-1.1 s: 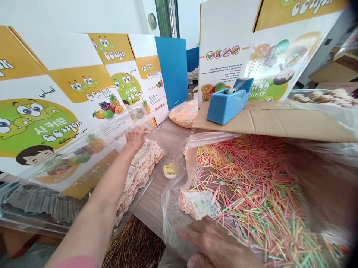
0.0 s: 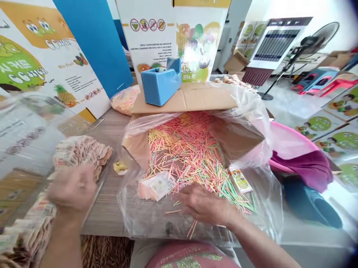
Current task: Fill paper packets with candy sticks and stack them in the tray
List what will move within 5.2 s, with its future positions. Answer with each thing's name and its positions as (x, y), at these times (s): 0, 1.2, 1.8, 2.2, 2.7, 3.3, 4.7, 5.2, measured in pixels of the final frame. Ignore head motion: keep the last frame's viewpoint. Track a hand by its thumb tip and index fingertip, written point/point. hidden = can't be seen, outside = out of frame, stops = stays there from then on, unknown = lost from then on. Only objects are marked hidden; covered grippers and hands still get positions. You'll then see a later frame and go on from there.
printed paper packet: hidden hidden hidden hidden (160, 183) (159, 188) (112, 208) (112, 208)
handful of candy sticks: hidden (159, 135) (170, 147) (173, 153) (177, 161) (168, 174) hidden hidden
right hand: (183, 210)/(174, 204) (155, 130)/(155, 124) (160, 149)/(162, 152) unknown

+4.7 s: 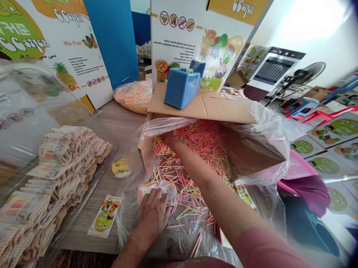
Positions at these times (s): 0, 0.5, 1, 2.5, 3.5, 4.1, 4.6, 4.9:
printed paper packet: hidden hidden hidden (168, 198) (169, 196) (166, 194) (117, 204) (109, 212)
handful of candy sticks: hidden (189, 130) (177, 166) (188, 168) (175, 186) (174, 191) hidden hidden
left hand: (168, 205)/(169, 200) (161, 203)/(167, 197) (164, 199)/(164, 201) (171, 196)/(166, 195) (170, 195)/(166, 192) (175, 197)/(171, 192) (123, 211)/(123, 206) (140, 207)/(142, 197)
right hand: (156, 129)/(154, 131) (181, 132)/(183, 133) (169, 163)/(177, 170) (197, 158)/(181, 173) (187, 167)/(166, 184) (172, 187)/(159, 187) (171, 150)/(175, 151) (174, 146)/(177, 144)

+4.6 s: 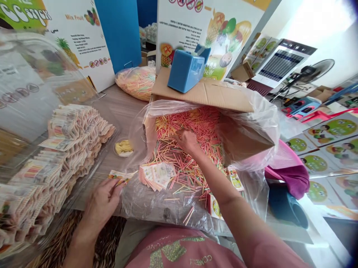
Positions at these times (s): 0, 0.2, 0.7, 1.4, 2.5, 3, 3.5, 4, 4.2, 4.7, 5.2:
printed paper packet: (120, 179) (112, 185) (112, 185) (112, 185) (112, 185) (112, 185) (112, 185) (112, 185) (112, 185) (112, 185) hidden
printed paper packet: hidden hidden hidden hidden hidden hidden (163, 175) (164, 176) (166, 176) (169, 170) (112, 183)
handful of candy sticks: hidden hidden (179, 129) (184, 121) hidden (182, 135) (172, 147) (181, 156) (179, 158) (174, 161) hidden
left hand: (125, 183)/(126, 180) (141, 181)/(143, 173) (163, 183)/(165, 182) (161, 177)/(165, 170) (160, 177)/(162, 179) (156, 174)/(159, 180) (154, 176)/(156, 180) (165, 172)/(159, 172) (170, 172)/(164, 172) (181, 172)/(178, 163) (113, 184)/(107, 179)
right hand: (171, 135)/(174, 137) (174, 133)/(177, 131) (172, 128)/(170, 126) (179, 126)/(180, 125) unknown

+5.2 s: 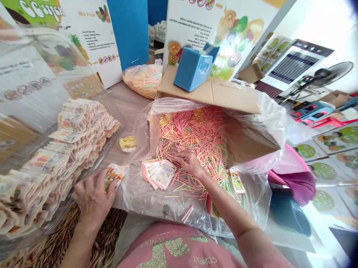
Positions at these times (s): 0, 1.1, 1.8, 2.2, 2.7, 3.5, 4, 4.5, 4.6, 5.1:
printed paper packet: (114, 176) (108, 181) stops
printed paper packet: hidden hidden hidden hidden hidden (160, 167) (161, 168) (160, 165) (153, 168) (114, 181)
handful of candy sticks: hidden hidden (185, 136) (174, 142) (174, 145) (175, 150) (172, 157) (162, 159) hidden hidden
left hand: (114, 177)/(109, 172) (165, 182)/(165, 181) (162, 177)/(164, 177) (161, 175)/(162, 177) (162, 175)/(162, 177) (157, 174)/(159, 177) (165, 171)/(159, 173) (170, 171)/(169, 165) (168, 174)/(167, 171) (140, 177)/(141, 170)

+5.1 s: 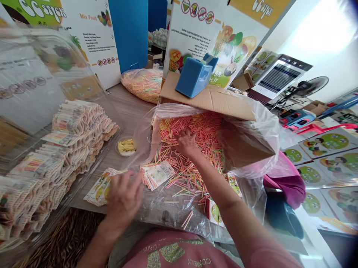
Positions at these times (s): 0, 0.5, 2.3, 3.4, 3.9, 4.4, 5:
handful of candy sticks: hidden hidden (181, 138) (179, 143) (182, 138) (182, 144) (181, 155)
left hand: (140, 183)/(141, 175) (159, 181)/(162, 184) (159, 181)/(162, 182) (158, 177)/(160, 181) (159, 180)/(159, 186) (161, 176)/(159, 181) (170, 170)/(163, 171)
right hand: (177, 145)/(177, 139) (176, 147)/(172, 146) (169, 145)/(173, 142) (174, 141)/(177, 149) (176, 135)/(174, 144) unknown

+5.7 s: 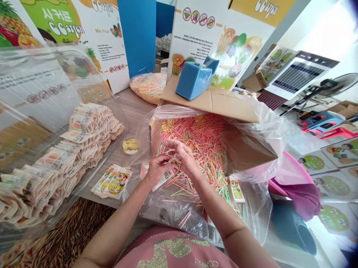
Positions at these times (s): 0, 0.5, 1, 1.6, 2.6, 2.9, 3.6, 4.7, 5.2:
printed paper packet: (167, 163) (120, 177) (118, 184) stops
handful of candy sticks: hidden hidden hidden hidden (186, 137) (185, 138) (180, 143) hidden (183, 142)
left hand: (177, 165)/(173, 162) (124, 183)/(128, 176) (160, 182)/(164, 181) (160, 180)/(163, 177) (162, 178)/(162, 180) (159, 175)/(160, 179) (155, 173)/(159, 175) (155, 177)/(156, 180) (154, 178)/(157, 178)
right hand: (177, 146)/(165, 144) (182, 151)/(181, 147) (172, 159)/(178, 153) (173, 160)/(177, 150) (186, 141)/(185, 138) unknown

